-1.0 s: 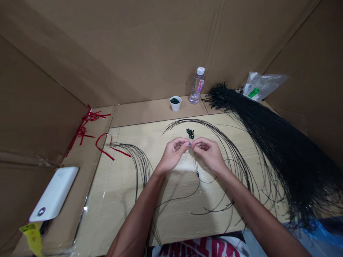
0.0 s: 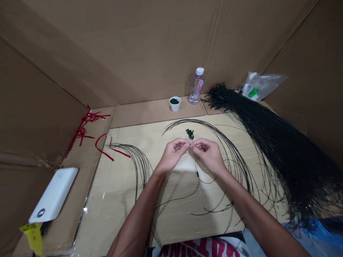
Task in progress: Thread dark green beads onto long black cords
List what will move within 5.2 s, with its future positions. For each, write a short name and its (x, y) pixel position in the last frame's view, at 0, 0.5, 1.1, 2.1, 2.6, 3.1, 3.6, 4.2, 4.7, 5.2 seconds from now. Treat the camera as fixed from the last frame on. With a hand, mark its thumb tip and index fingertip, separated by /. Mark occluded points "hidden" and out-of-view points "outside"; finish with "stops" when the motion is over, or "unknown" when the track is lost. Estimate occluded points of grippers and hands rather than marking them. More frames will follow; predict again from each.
long black cord with beads: (199, 179) (197, 178) (192, 171) (193, 173) (194, 175) (195, 175) (201, 177) (200, 177) stops
dark green bead: (190, 144) (189, 144) (188, 161) hidden hidden hidden hidden hidden hidden hidden
left hand: (192, 145)/(191, 146) (191, 145)/(190, 146) (179, 136)/(179, 138) (187, 142)/(186, 144) (188, 143)/(186, 145) (189, 144)/(188, 144) (184, 140)/(187, 140) (184, 141)/(183, 140) (184, 139)/(185, 137) (186, 140)/(187, 138)
right hand: (191, 147)/(191, 148) (189, 145)/(190, 146) (188, 162)/(188, 163) (185, 149)/(187, 151) (186, 146)/(188, 151) (188, 147)/(188, 152) (196, 144)/(199, 151) (195, 145)/(197, 151) (192, 149)/(194, 153) (191, 149)/(193, 154)

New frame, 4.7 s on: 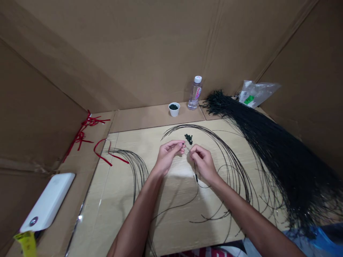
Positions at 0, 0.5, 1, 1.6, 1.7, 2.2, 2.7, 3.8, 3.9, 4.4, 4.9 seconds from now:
dark green bead: (184, 143) (185, 145) (185, 145) (185, 145) (185, 146) (187, 148) stops
left hand: (183, 144)/(185, 142) (185, 146)/(186, 143) (185, 146)/(186, 144) (186, 146)/(187, 144) (186, 146)/(187, 145) (188, 149)/(187, 146) (188, 149)/(187, 147) (189, 152)/(188, 150) stops

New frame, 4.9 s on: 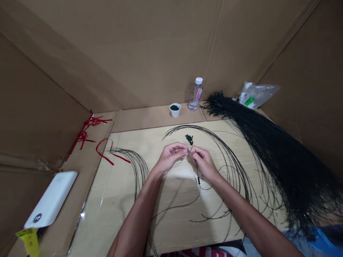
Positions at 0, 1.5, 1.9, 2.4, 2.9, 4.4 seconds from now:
long black cord with beads: (200, 187) (199, 187) (197, 183) (193, 179) stops
left hand: (189, 152)/(188, 150) (189, 151)/(188, 150) (188, 148)/(187, 151) (184, 145)/(183, 147) (186, 146)/(185, 149) (188, 149)/(186, 150)
right hand: (191, 155)/(195, 160) (189, 152)/(193, 160) (189, 151)/(191, 156) (187, 154)/(188, 158) (187, 153)/(188, 158) (186, 152)/(185, 157)

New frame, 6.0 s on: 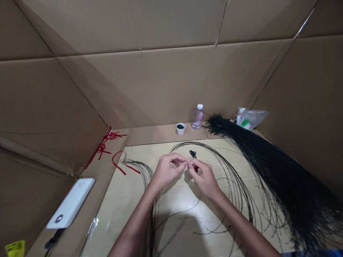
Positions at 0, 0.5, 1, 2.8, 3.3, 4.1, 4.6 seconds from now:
long black cord with beads: (200, 194) (199, 203) (195, 183) (131, 185) (123, 172) (278, 160) (229, 137)
left hand: (187, 164)/(189, 164) (187, 168)/(189, 170) (179, 163)/(181, 166) (111, 96)/(112, 99) (34, 84)/(37, 85) unknown
right hand: (188, 165)/(189, 172) (191, 167)/(189, 176) (201, 165)/(191, 164) outside unknown

